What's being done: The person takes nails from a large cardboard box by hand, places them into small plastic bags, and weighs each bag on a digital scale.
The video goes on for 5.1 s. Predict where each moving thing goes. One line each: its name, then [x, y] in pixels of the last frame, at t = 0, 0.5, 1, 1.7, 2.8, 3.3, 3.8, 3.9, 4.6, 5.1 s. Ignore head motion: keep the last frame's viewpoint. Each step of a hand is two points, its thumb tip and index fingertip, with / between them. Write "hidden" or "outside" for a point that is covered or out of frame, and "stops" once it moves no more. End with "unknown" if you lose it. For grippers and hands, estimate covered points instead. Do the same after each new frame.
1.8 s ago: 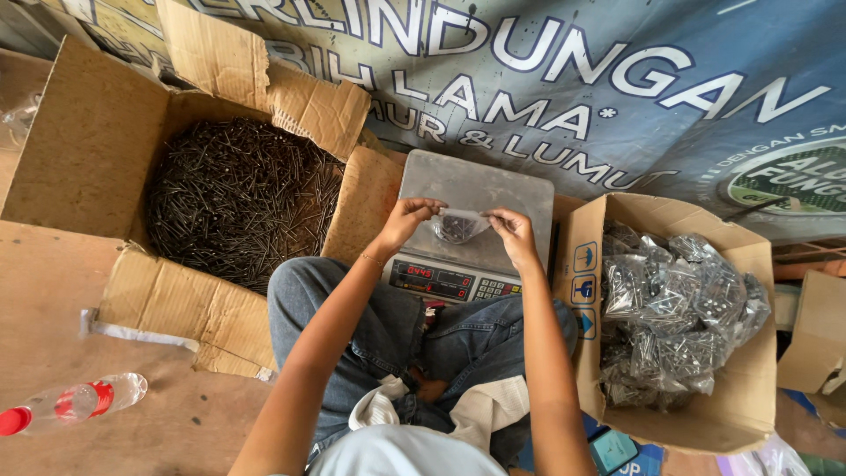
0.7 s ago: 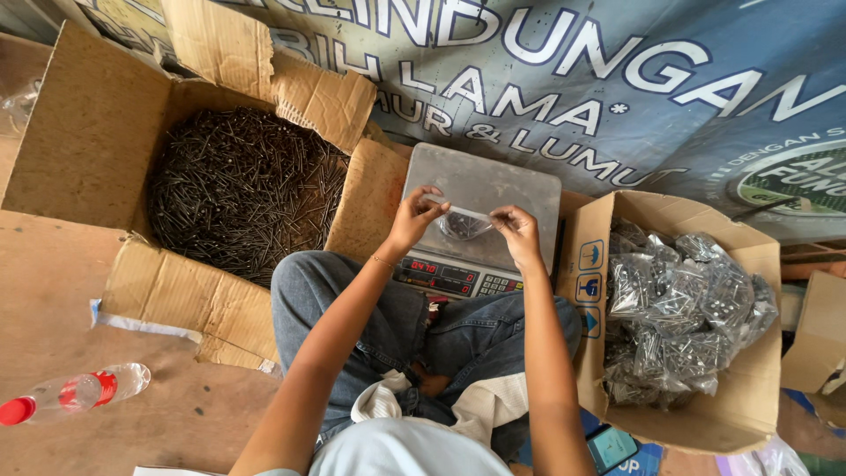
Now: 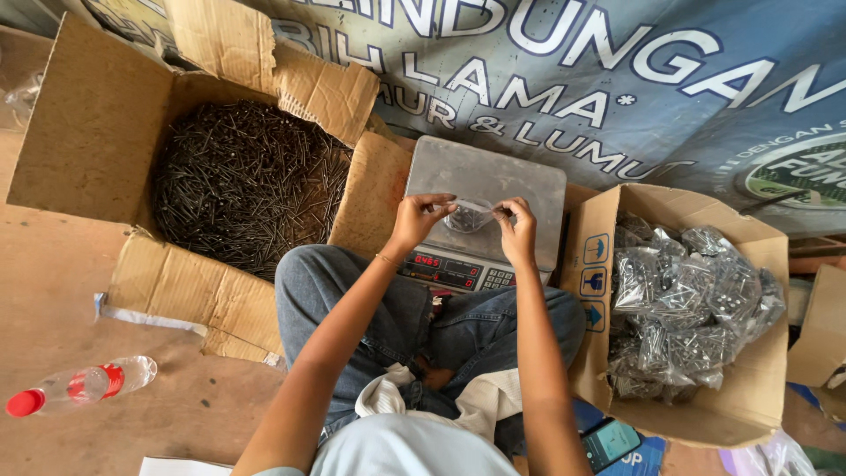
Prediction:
clear plastic bag packed with nails: [467, 216] [464, 215] [462, 213] [461, 218] [449, 213] [444, 213] [450, 213] [451, 214] [462, 216] [461, 218]
pink stapler: [438, 301] [438, 301] [459, 270] [494, 219] [461, 199] [456, 198] [470, 200] [473, 200] [519, 204] [508, 221]
left hand: [457, 208]/[453, 196] [458, 200]/[451, 196] [455, 199]/[449, 195] [458, 203]/[453, 199] [455, 205]/[450, 200] [459, 225]/[454, 201] [459, 226]/[455, 196] [458, 214]/[456, 196] [445, 200]/[443, 199] [445, 202]/[440, 201]
right hand: [491, 207]/[493, 208] [474, 218]/[484, 224] [428, 301]/[424, 294] [488, 211]/[503, 203] [478, 177]/[477, 181] [481, 174]/[471, 189] [466, 183]/[494, 180] [468, 184]/[495, 181] [512, 180]/[521, 174] [493, 214]/[490, 210]

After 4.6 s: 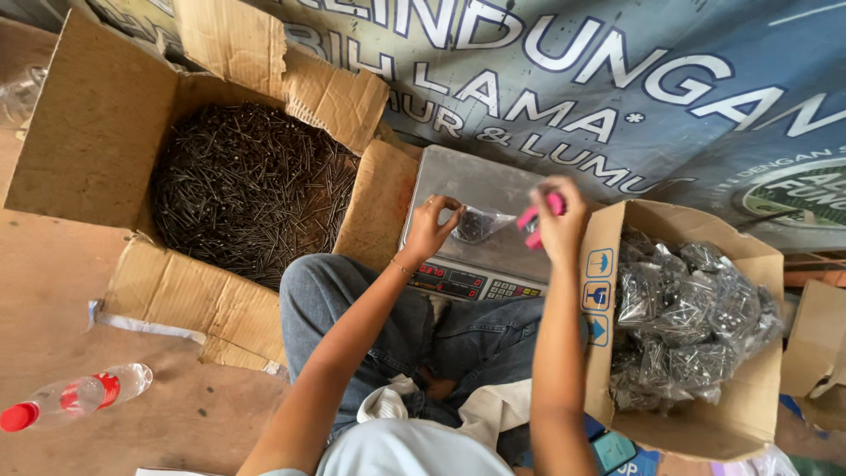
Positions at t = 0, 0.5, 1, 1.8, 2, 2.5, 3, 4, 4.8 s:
pink stapler: [539, 217] [523, 232] [527, 229] [516, 215] [517, 219] [512, 218] [508, 213] [507, 216] [453, 304]
left hand: [460, 208]/[457, 208] [460, 211]/[455, 209] [492, 227]/[489, 213] [493, 220]/[487, 216] [494, 220]/[488, 216] [492, 221]/[486, 215] [489, 239]/[482, 210] [498, 241]/[493, 208] [463, 206]/[462, 201]
right hand: [530, 192]/[539, 185] [506, 224]/[505, 219] [510, 221]/[510, 219] [507, 214]/[525, 205] [510, 216]/[525, 203] [509, 203]/[515, 200] [528, 188]/[523, 194] [527, 185]/[528, 202] [442, 294]/[439, 277]

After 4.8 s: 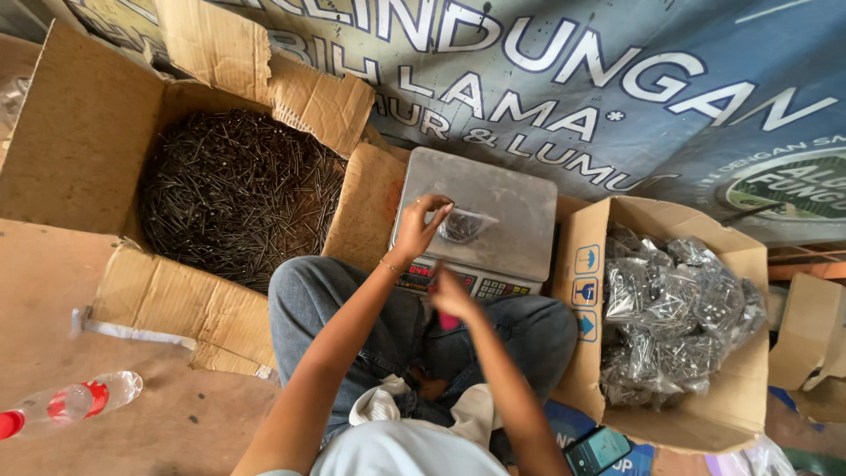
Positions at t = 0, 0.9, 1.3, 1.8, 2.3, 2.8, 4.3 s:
clear plastic bag packed with nails: [463, 226] [464, 205] [468, 200] [464, 217] [460, 208] [470, 265] [628, 248]
pink stapler: [446, 304] [418, 312] stops
left hand: [451, 206]/[450, 201] [445, 228]/[443, 219] [443, 224]/[442, 219] [443, 243]/[443, 220] [453, 223]/[437, 226] [475, 272]/[458, 270] [618, 262]/[618, 242]
right hand: [434, 295]/[431, 278] [464, 229]/[478, 231] [468, 236]/[476, 236] [469, 228]/[487, 206] [458, 227]/[474, 228] [471, 275]/[479, 263] [610, 274]/[626, 267]

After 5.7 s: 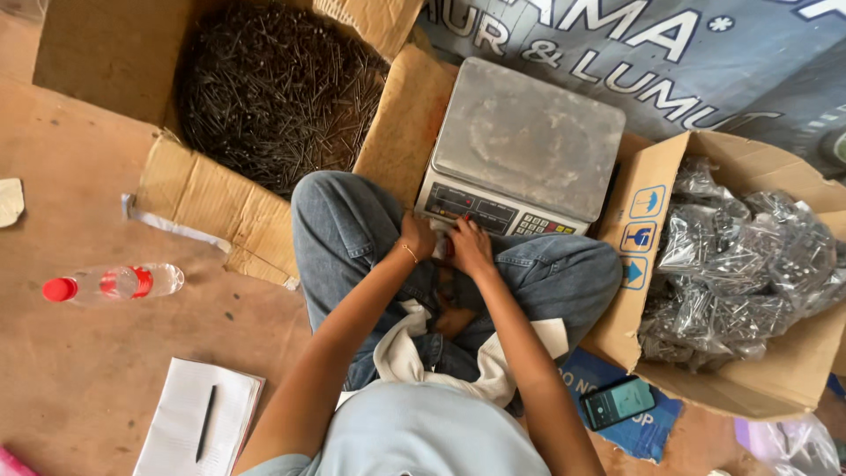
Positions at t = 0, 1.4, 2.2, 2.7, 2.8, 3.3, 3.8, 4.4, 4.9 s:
small clear plastic bag: hidden [464, 202] [501, 171] [490, 166] [499, 155] [519, 171] [502, 175] [493, 194] [507, 192]
left hand: [431, 238]/[427, 237] [427, 249]/[417, 228] [492, 184]/[478, 189] [490, 180]/[475, 186] [497, 180]/[488, 181] [493, 196]/[474, 197] [493, 212]/[495, 190] [468, 159]/[474, 179] [512, 205]/[481, 154]
right hand: [447, 259]/[444, 230] [487, 200]/[486, 197] [518, 169]/[533, 175] [496, 191]/[497, 192] [511, 190]/[511, 190] [484, 202]/[492, 194] [519, 188]/[521, 184] [537, 205]/[536, 193] [508, 210]/[539, 190]

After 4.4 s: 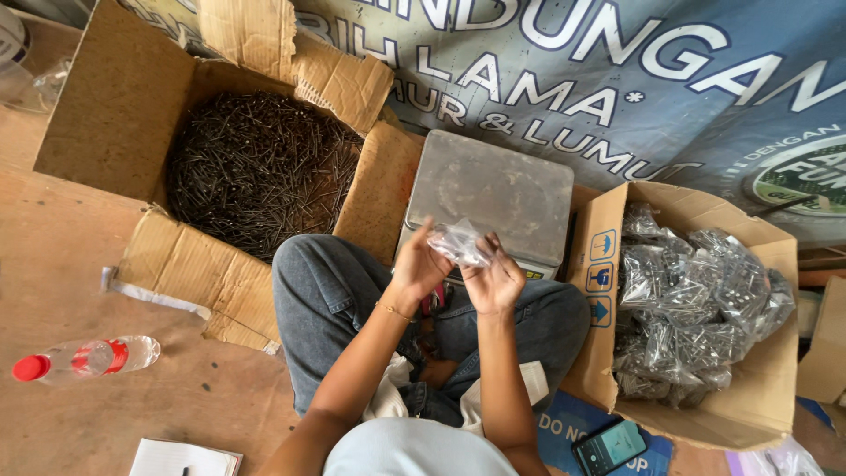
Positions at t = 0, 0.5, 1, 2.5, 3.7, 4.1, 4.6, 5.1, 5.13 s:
small clear plastic bag: [459, 243] [473, 241] [434, 239] [263, 193] [245, 197] [244, 189] [286, 203] [276, 199] [276, 200]
handful of nails: hidden hidden hidden hidden hidden [292, 214] [263, 190] [274, 194] [275, 194]
left hand: [434, 214]/[440, 230] [478, 252]/[446, 209] [428, 215]/[429, 210] [253, 193]/[249, 181] [233, 199]/[232, 184] [236, 198]/[231, 183] [282, 210]/[278, 199] [281, 205]/[276, 191] [280, 205]/[275, 190]
right hand: [499, 251]/[498, 240] [476, 257]/[501, 237] [452, 229]/[445, 227] [278, 192]/[255, 175] [268, 246]/[256, 236] [300, 218]/[289, 212] [270, 194]/[259, 185] [285, 200]/[269, 192] [284, 200]/[268, 192]

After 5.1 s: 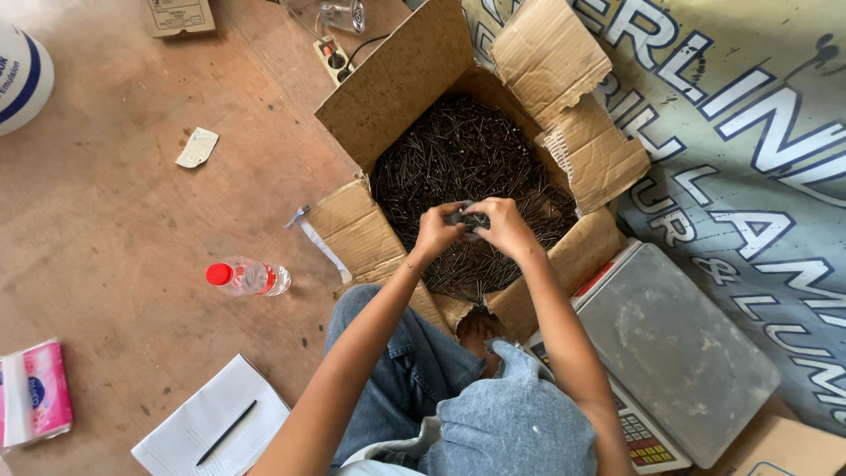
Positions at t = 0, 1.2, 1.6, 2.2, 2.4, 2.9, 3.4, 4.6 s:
small clear plastic bag: [467, 222] [441, 210] [431, 201] [436, 210] [447, 211] [458, 230] [453, 227] [461, 228]
handful of nails: hidden hidden hidden hidden [446, 252] [478, 245] [458, 229] hidden
left hand: [465, 227]/[467, 209] [430, 209]/[431, 196] [417, 204]/[421, 188] [424, 212]/[428, 197] [434, 212]/[439, 196] [450, 233]/[453, 216] stops
right hand: [477, 230]/[467, 214] [471, 215]/[473, 219] [415, 254]/[421, 229] [422, 247]/[423, 235] [444, 256]/[440, 246] [486, 261]/[476, 243] [467, 237]/[456, 226] [471, 222]/[481, 216]

